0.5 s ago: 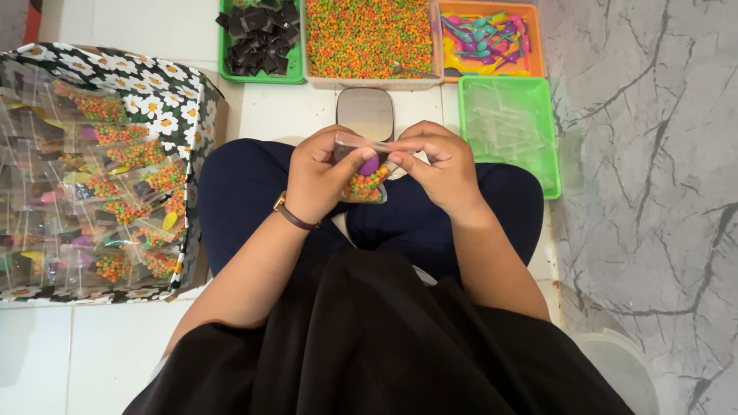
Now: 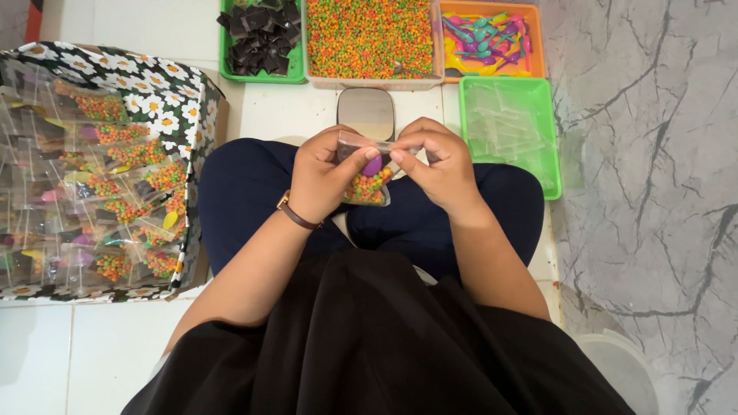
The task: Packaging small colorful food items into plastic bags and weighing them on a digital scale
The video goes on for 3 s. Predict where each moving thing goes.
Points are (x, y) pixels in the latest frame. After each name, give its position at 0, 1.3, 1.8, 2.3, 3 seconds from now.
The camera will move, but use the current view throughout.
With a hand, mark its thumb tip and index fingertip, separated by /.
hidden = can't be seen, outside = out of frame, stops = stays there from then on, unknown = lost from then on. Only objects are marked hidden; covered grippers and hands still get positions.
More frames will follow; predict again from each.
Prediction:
clear bag of colorful cereal with purple spoon: (367, 173) (378, 155) (350, 151) (133, 132) (105, 124)
left hand: (376, 152)/(373, 149) (372, 156)/(370, 147) (336, 143)/(328, 132) (111, 142)/(103, 146) (91, 124)/(73, 107)
right hand: (389, 154)/(391, 149) (429, 117)/(395, 103) (366, 178)/(368, 117) (452, 99)/(447, 80) (479, 120)/(475, 112)

